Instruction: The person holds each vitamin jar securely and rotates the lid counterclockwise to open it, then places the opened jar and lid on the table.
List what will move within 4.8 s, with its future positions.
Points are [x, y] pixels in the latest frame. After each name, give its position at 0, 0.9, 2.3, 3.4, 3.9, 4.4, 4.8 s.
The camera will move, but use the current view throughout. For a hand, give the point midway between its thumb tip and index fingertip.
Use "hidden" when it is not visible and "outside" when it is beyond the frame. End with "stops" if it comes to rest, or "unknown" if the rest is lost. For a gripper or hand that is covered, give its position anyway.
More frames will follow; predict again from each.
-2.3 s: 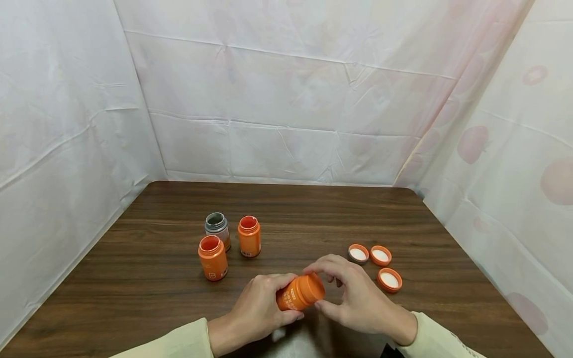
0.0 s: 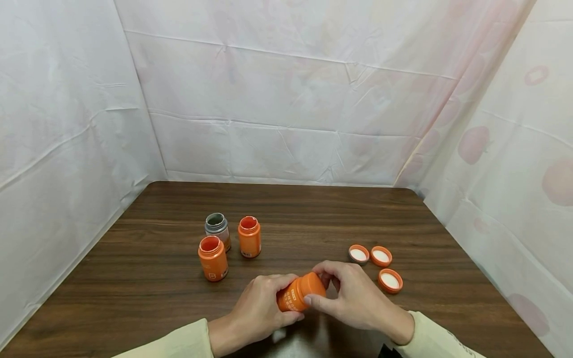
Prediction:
orange vitamin jar: [291, 297] [292, 298] [293, 295] [292, 293] [289, 287] [283, 282] [280, 280]
orange jar lid with white liner: [313, 286] [316, 287] [328, 285] [330, 284] [336, 281] [344, 276] [350, 273]
left hand: [303, 302] [302, 304] [302, 302] [300, 299] [296, 294] [290, 289] [285, 286]
right hand: [306, 292] [311, 293] [325, 292] [330, 290] [339, 288] [347, 283] [352, 280]

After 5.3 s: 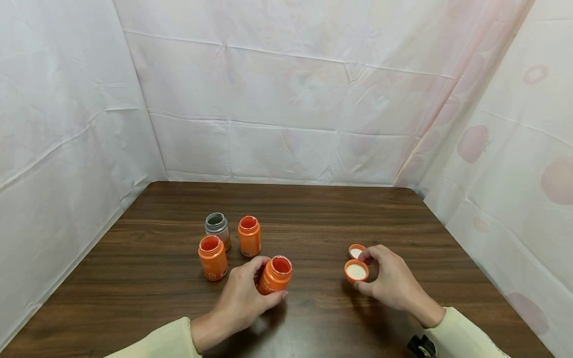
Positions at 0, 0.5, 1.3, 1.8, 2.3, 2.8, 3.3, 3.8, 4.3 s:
orange vitamin jar: [275, 276] [273, 276] [268, 274] [259, 266] [255, 262] stops
left hand: [280, 282] [279, 282] [273, 278] [262, 266] [257, 261] [256, 261] [254, 262] [254, 254] [254, 247]
right hand: [358, 276] [362, 278] [366, 284] [357, 280] [346, 281] [341, 286] [340, 288] [340, 285] [343, 279]

